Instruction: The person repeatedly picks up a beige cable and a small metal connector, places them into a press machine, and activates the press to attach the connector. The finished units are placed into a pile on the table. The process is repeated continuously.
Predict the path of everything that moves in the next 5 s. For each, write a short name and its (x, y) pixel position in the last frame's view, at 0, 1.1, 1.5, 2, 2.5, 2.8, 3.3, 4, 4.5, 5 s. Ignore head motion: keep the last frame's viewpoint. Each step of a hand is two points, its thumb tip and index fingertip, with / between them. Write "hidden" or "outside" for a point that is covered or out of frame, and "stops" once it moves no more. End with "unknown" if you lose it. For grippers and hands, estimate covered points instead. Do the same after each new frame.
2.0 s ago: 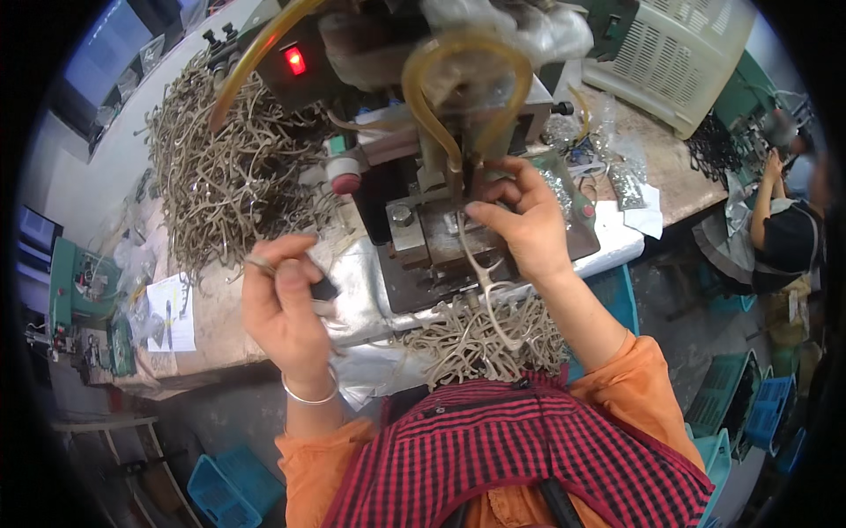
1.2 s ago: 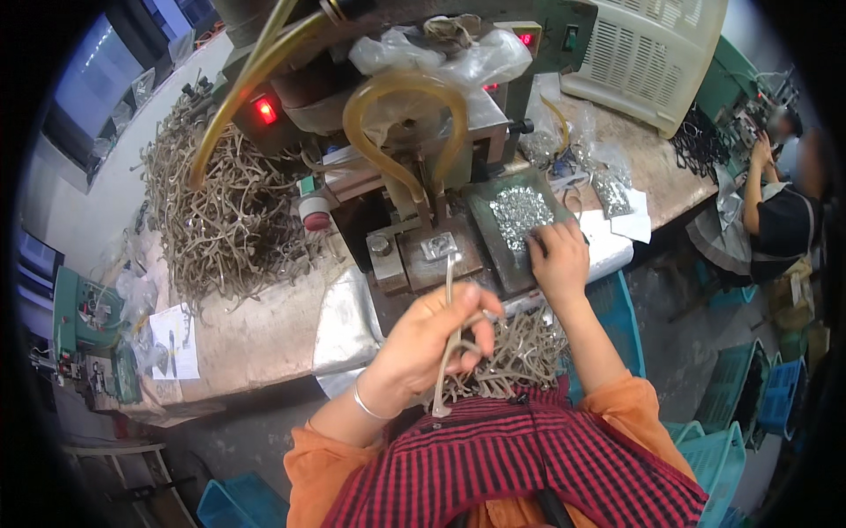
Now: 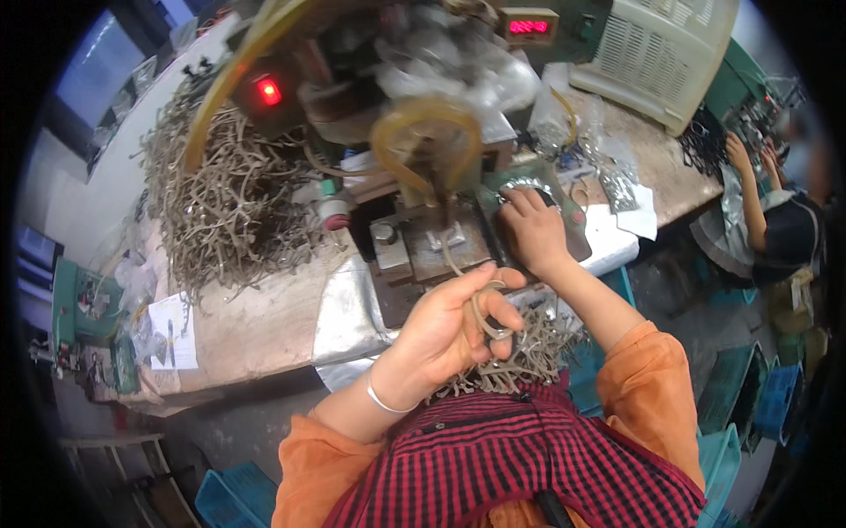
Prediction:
beige branched plastic piece: hidden (258, 210) (325, 219) (309, 223) (320, 275) (492, 279) (488, 287) (474, 289) stops
beige branched plastic piece: hidden hidden hidden hidden hidden hidden hidden hidden (341, 255) (366, 315)
left hand: (479, 265)/(518, 278) (267, 214)/(270, 210) (321, 230)/(306, 224) (320, 220)/(302, 211) (353, 271)/(318, 269) (477, 305)/(485, 302) (470, 308)/(483, 299) (314, 217)/(309, 213) (334, 233)/(333, 233) (378, 312)/(381, 301)
right hand: (514, 221)/(507, 210) (490, 225)/(490, 203) (447, 231)/(465, 178) (447, 231)/(468, 186) (470, 259)/(471, 192) (541, 222)/(546, 211) (525, 209)/(520, 194) (539, 210)/(538, 204) (473, 218)/(475, 189) (459, 255)/(467, 193)

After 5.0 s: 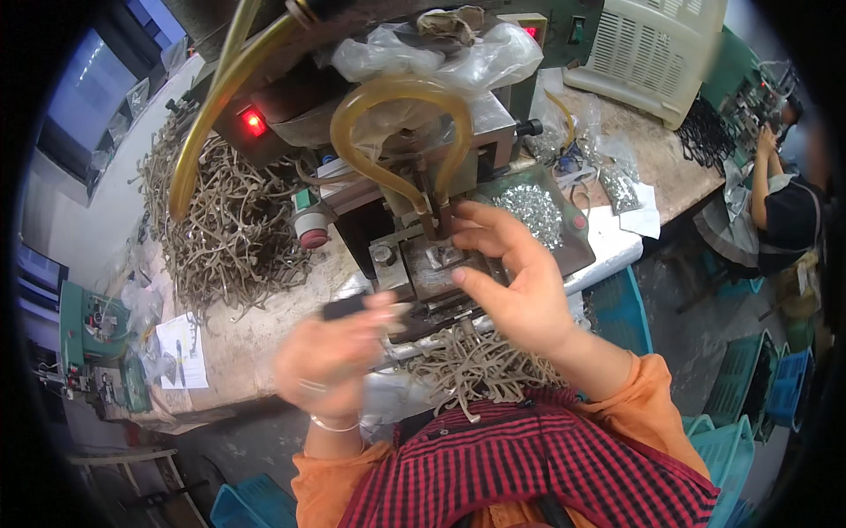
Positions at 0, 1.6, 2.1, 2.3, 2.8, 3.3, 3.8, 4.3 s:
beige branched plastic piece: (364, 341) (471, 300) (471, 300) (471, 300) hidden hidden hidden hidden
beige branched plastic piece: hidden hidden (295, 291) (301, 240) (313, 224) (485, 294) (495, 287) (475, 297)
left hand: (375, 336)/(377, 325) (313, 242)/(310, 240) (282, 275)/(278, 274) (307, 245)/(274, 243) (305, 249)/(286, 247) (466, 320)/(477, 317) (464, 322)/(470, 315) (311, 228)/(314, 225)
right hand: (455, 271)/(459, 207) (567, 244)/(568, 235) (458, 237)/(467, 186) (445, 244)/(459, 187) (449, 248)/(460, 192) (541, 224)/(547, 217) (538, 207)/(540, 204) (522, 222)/(520, 215)

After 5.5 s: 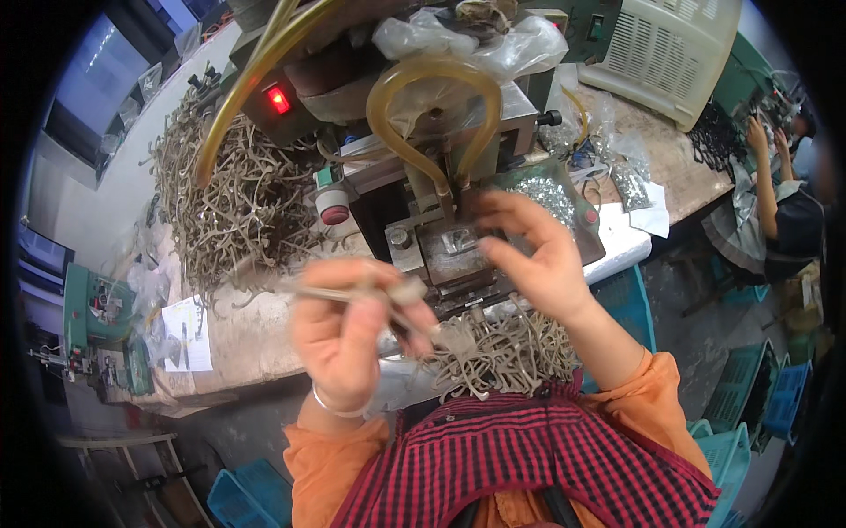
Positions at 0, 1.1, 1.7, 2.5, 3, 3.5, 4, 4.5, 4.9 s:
beige branched plastic piece: (364, 296) (445, 288) (445, 288) hidden hidden hidden hidden hidden hidden
beige branched plastic piece: hidden hidden hidden hidden (299, 283) (491, 287) (489, 283) (499, 281) (500, 283)
left hand: (380, 281)/(394, 262) (372, 310)/(377, 314) (322, 235)/(318, 233) (306, 213)/(300, 210) (283, 264)/(284, 261) (481, 297)/(484, 295) (475, 299)/(484, 294) (495, 299)/(499, 294) (489, 312)/(495, 296)
right hand: (488, 239)/(494, 188) (544, 226)/(543, 219) (558, 241)/(557, 233) (442, 234)/(452, 178) (543, 226)/(545, 210) (539, 229)/(545, 229) (537, 204)/(537, 198) (555, 200)/(555, 193) (538, 197)/(535, 188)

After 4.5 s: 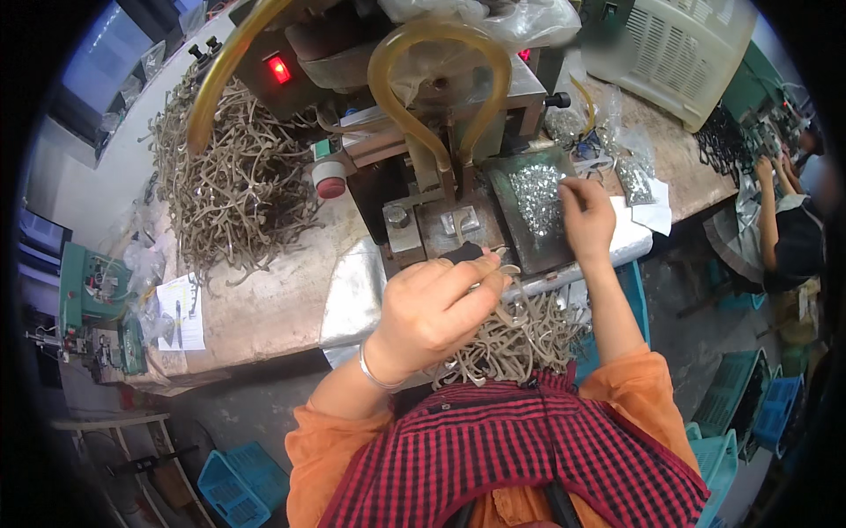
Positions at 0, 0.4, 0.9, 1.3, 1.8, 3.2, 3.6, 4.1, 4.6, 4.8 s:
beige branched plastic piece: hidden hidden hidden hidden hidden (484, 284) (478, 286) (466, 271) stops
left hand: (494, 286)/(498, 281) (486, 299)/(494, 282) (290, 218)/(289, 221) (340, 230)/(331, 230) (314, 221)/(307, 222) (476, 255)/(507, 269) (450, 277)/(469, 295) (319, 206)/(303, 208) (297, 207)/(287, 199) (271, 226)/(234, 207)
right hand: (559, 190)/(560, 183) (543, 186)/(540, 177) (542, 200)/(541, 190) (530, 224)/(526, 207) (460, 213)/(473, 164) (538, 206)/(539, 200) (543, 201)/(543, 197) (533, 209)/(532, 200) (475, 205)/(480, 182) (460, 213)/(470, 169)

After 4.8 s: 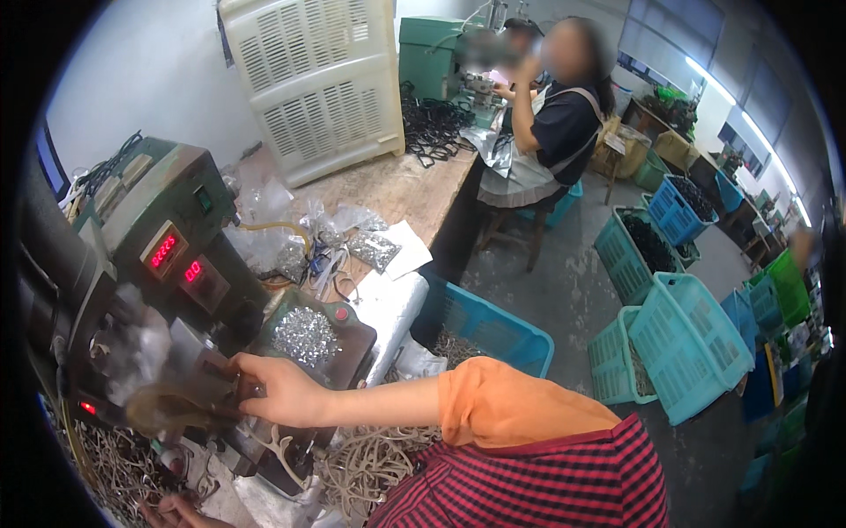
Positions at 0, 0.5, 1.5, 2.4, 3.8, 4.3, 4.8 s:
beige branched plastic piece: (161, 508) (208, 501) (321, 405) (305, 429) hidden hidden hidden
beige branched plastic piece: hidden hidden hidden (202, 499) (287, 437) (283, 446) (283, 446)
left hand: (172, 494)/(143, 494) (212, 478)/(172, 474) (306, 446)/(294, 431) (202, 491)/(203, 495) (302, 457)/(295, 456) (181, 455)/(167, 438) (177, 463)/(163, 453)
right hand: (250, 408)/(231, 373) (260, 402)/(236, 380) (294, 333)/(292, 328) (294, 374)/(288, 367) (305, 353)/(294, 346) (304, 333)/(299, 326) (299, 374)/(293, 366)

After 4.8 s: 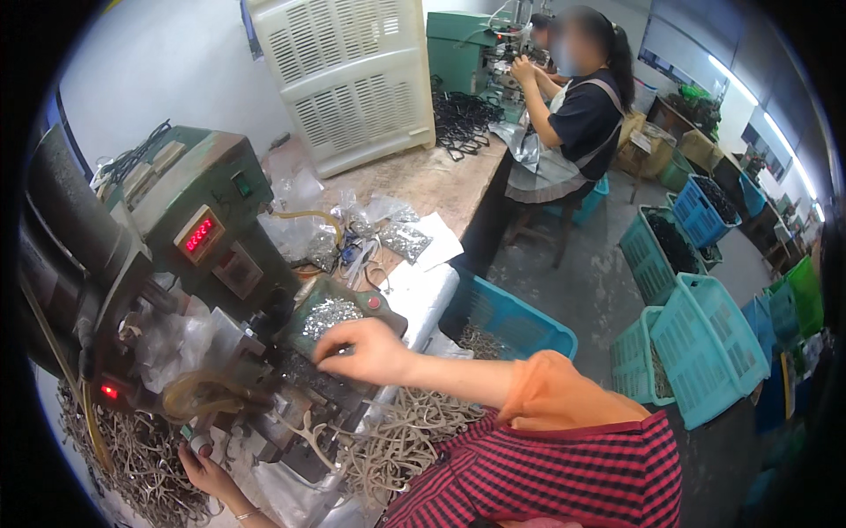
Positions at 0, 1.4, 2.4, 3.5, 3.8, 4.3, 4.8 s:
beige branched plastic piece: hidden (299, 448) (303, 438) (315, 433) (308, 428) (297, 426) (313, 428)
left hand: (194, 448)/(180, 437) (305, 438)/(293, 436) (310, 439)/(293, 430) (311, 431)/(310, 420) (307, 421)/(308, 409) (298, 416)/(299, 408) (308, 427)/(308, 413)
right hand: (329, 361)/(323, 353) (332, 341)/(326, 334) (335, 341)/(330, 336) (334, 339)/(329, 335) (331, 339)/(326, 334) (323, 338)/(321, 335) (344, 338)/(342, 330)

